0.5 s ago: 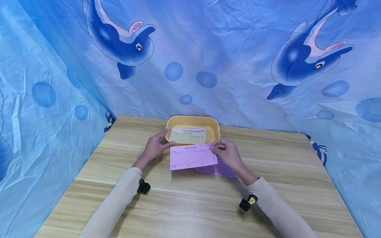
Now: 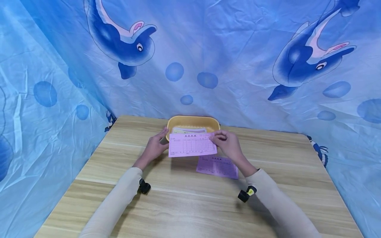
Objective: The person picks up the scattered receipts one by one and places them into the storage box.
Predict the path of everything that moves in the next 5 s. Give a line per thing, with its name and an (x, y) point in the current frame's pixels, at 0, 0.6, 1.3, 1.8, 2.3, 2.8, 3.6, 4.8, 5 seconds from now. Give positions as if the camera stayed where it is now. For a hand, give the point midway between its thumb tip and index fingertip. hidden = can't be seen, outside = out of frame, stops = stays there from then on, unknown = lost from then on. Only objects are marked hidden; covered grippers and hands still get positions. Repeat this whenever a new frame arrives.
pink paper receipt: (192, 145) (193, 129) (190, 128) (188, 132) (188, 137) stops
right hand: (208, 137) (208, 123) (202, 122) (198, 125) (198, 125) (206, 121) (227, 145) (231, 163) (231, 163)

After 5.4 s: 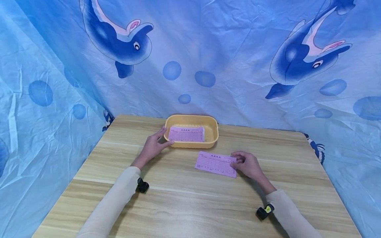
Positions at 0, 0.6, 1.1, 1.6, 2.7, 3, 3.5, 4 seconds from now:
pink paper receipt: (216, 164) (217, 163) (218, 160) (218, 153) (205, 131) (199, 126) (191, 125) (187, 128)
right hand: (230, 161) (231, 160) (231, 155) (232, 149) (219, 126) (213, 122) (203, 121) (197, 122)

